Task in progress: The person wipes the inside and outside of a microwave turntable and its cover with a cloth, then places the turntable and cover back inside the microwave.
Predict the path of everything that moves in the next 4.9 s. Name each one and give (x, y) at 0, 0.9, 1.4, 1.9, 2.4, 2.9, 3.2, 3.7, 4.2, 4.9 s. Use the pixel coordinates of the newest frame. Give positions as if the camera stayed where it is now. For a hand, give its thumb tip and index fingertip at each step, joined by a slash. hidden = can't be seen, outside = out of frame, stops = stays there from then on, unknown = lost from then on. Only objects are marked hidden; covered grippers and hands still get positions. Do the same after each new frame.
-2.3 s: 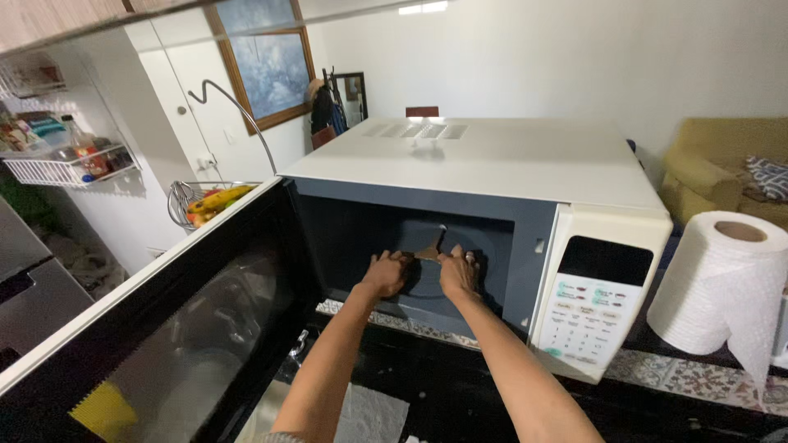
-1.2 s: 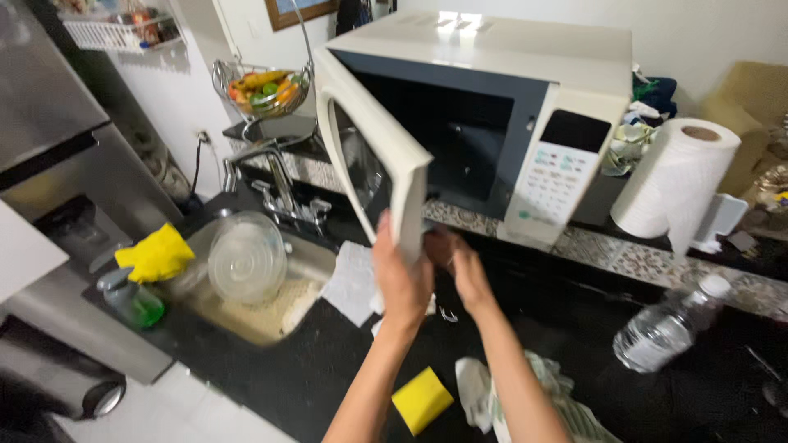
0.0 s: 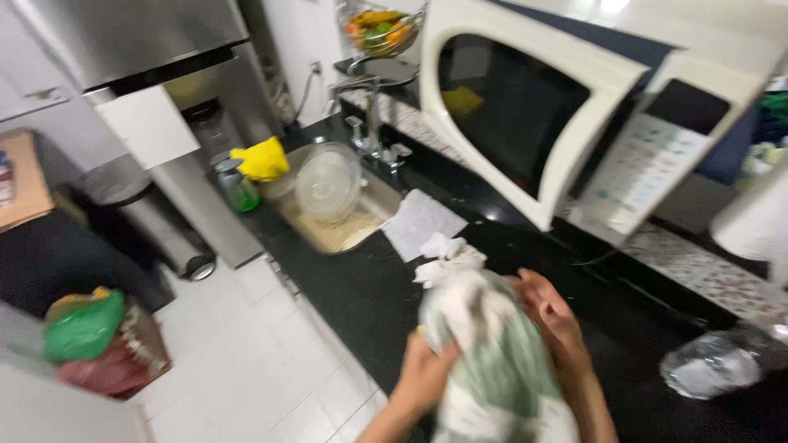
green and white patterned dish cloth: (492, 357) (371, 215) (367, 219) (369, 207) (367, 210) (340, 190) (330, 184) (331, 182) (331, 191) (326, 188)
left hand: (461, 339)/(466, 340) (353, 207)/(332, 189) (354, 206)/(335, 181) (320, 175)/(313, 178) (294, 173)/(301, 174) (278, 174)/(303, 173) (281, 176)/(298, 171) (283, 180)/(303, 175) (275, 183)/(293, 179) (280, 187)/(302, 184)
right hand: (546, 307)/(520, 273) (387, 195)/(382, 198) (381, 196)/(379, 200) (379, 180)/(381, 184) (374, 182)/(382, 183) (304, 175)/(323, 160) (299, 189)/(292, 169) (301, 174)/(303, 167) (312, 177)/(330, 146) (294, 179)/(310, 164)

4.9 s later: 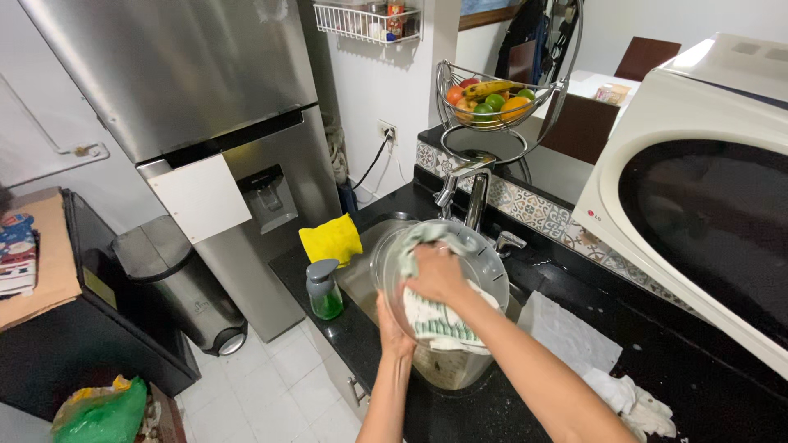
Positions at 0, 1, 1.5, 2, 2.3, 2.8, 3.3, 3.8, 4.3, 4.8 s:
green and white patterned dish cloth: (443, 295) (459, 304) (442, 300) (459, 298) (464, 328) (441, 331) (461, 315) (482, 330) (549, 371) outside
translucent plastic microwave cover: (446, 283) (456, 281) (448, 281) (458, 278) (453, 277) (465, 278) (466, 277) (501, 287) (548, 324) (543, 365)
left hand: (379, 289)/(402, 281) (386, 285)/(413, 274) (377, 283)/(412, 277) (393, 283)/(414, 269) (397, 283)/(414, 271) (400, 279)/(421, 269) (455, 269)/(452, 273) (519, 346)/(478, 301) (570, 421)/(524, 356) (468, 409)/(474, 383)
right hand: (403, 284)/(417, 260) (425, 274)/(452, 240) (424, 325)/(404, 314) (424, 263)/(448, 240) (432, 301)/(463, 304) (422, 275)/(430, 289) (447, 287)/(467, 271) (491, 298)/(503, 301) (591, 333)/(553, 324) (631, 409)/(607, 408)

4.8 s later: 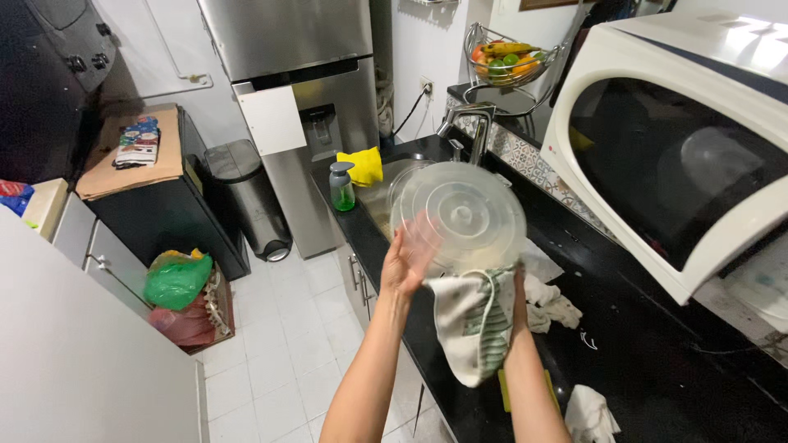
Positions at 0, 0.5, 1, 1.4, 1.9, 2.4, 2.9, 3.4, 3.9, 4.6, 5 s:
green and white patterned dish cloth: (474, 320) (512, 285) (487, 296) (490, 304) (501, 343) (481, 278) (462, 277) (508, 275) (513, 273) (526, 318) (534, 336)
translucent plastic microwave cover: (459, 221) (459, 240) (434, 257) (445, 260) (458, 270) (458, 277) (445, 284) (447, 260) (447, 270) (452, 243) (459, 243)
left hand: (397, 228)/(407, 218) (428, 246)/(443, 252) (403, 259)/(417, 269) (431, 260)/(446, 267) (446, 276)/(459, 285) (456, 298)/(454, 299) (447, 291)/(455, 277) (426, 288)/(445, 260) (424, 270)/(447, 242) (361, 218)/(379, 209) (351, 256)/(395, 240)
right hand: (512, 260)/(514, 280) (490, 242)/(491, 217) (460, 260)/(464, 252) (482, 251)/(485, 258) (496, 267)/(496, 280) (444, 288)/(444, 261) (445, 276)/(447, 258) (511, 202)/(504, 202) (496, 204)/(490, 191) (525, 219)/(532, 232) (571, 238)/(540, 238)

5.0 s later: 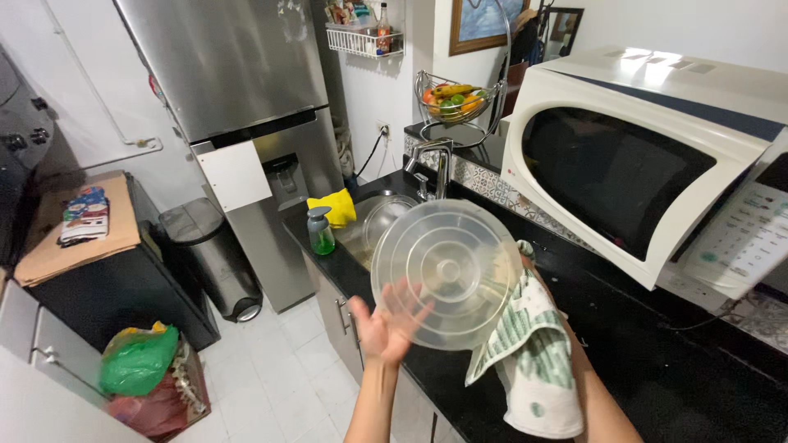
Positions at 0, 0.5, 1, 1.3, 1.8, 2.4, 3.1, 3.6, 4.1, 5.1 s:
green and white patterned dish cloth: (532, 351) (530, 359) (485, 382) (502, 367) (486, 348) (460, 347) (453, 342) (447, 348) (431, 310) (450, 330)
translucent plastic microwave cover: (447, 273) (437, 282) (422, 304) (418, 317) (411, 316) stops
left hand: (349, 303)/(392, 280) (364, 312)/(401, 284) (396, 330)/(368, 322) (390, 340)/(370, 333) (415, 355)/(380, 332) (443, 374)/(398, 341) (424, 372)/(400, 340) (431, 377)/(401, 340) (443, 372)/(400, 338) (417, 350)/(392, 331)
right hand: (546, 253)/(517, 257) (551, 283)/(514, 269) (501, 303)/(521, 316) (525, 289)/(527, 305) (476, 290)/(497, 287) (443, 336)/(449, 318) (425, 322)/(426, 305) (426, 330)/(414, 318) (432, 316)/(425, 281) (413, 338)/(430, 329)

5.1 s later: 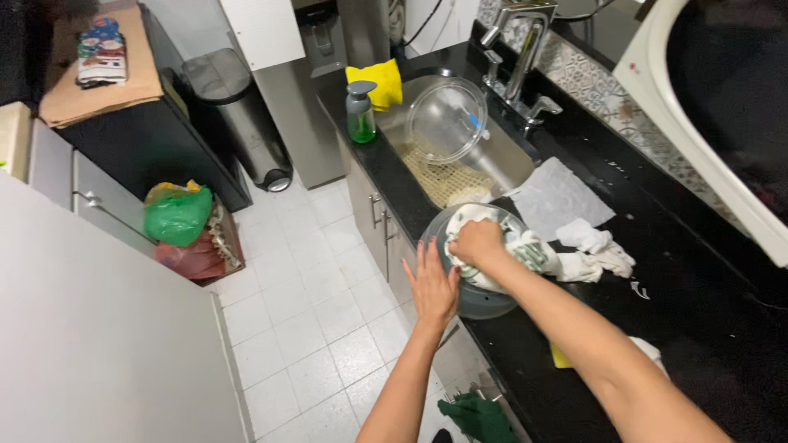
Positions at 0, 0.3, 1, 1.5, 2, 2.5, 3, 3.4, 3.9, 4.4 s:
green and white patterned dish cloth: (495, 246) (490, 245) (493, 246) (496, 251) (527, 256) (515, 261) (500, 288) (500, 261) (487, 239) (489, 245)
left hand: (457, 264)/(434, 239) (460, 267)/(436, 240) (462, 268)/(437, 239) (461, 267)/(436, 239) (444, 247)/(429, 217) (441, 249)/(426, 219) (441, 249)/(420, 223) (438, 245)/(422, 222) (434, 248)/(429, 231) (434, 251)/(430, 231)
right hand: (452, 248)/(471, 241) (486, 271)/(471, 254) (493, 264)/(471, 243) (471, 254)/(477, 240) (506, 238)/(518, 223) (475, 246)/(467, 235) (454, 248)/(477, 227) (495, 210)/(496, 210) (450, 232)/(462, 209) (459, 239)/(453, 222)

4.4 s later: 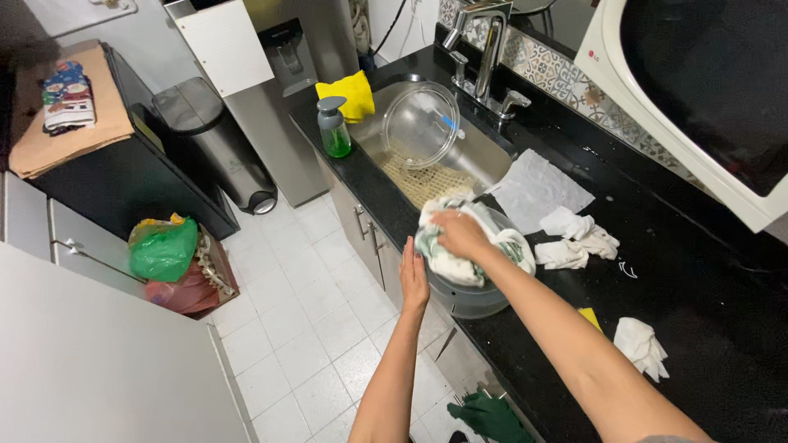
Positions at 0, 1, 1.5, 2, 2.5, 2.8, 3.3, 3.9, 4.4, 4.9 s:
green and white patterned dish cloth: (470, 244) (471, 242) (475, 253) (479, 256) (496, 209) (523, 229) (510, 278) (478, 288) (514, 273) (474, 287)
translucent plastic microwave cover: (470, 260) (452, 278) (457, 277) (452, 287) (466, 261) (431, 230) (436, 227) (459, 258) (424, 267) (448, 280)
left hand: (417, 256)/(411, 236) (405, 243)/(439, 254) (409, 230)/(449, 259) (400, 230)/(452, 246) (392, 211)/(425, 240) (342, 217)/(369, 234) (348, 235)/(373, 224) (415, 256)/(405, 221) (381, 280)/(384, 246) (397, 289)/(410, 267)
right hand: (440, 242)/(432, 225) (462, 209)/(456, 192) (463, 229)/(481, 193) (451, 253)/(467, 223) (492, 170)/(503, 153) (509, 199)/(522, 180) (515, 237)/(524, 218) (463, 297)/(466, 268) (509, 276)/(524, 226) (447, 298)/(442, 274)

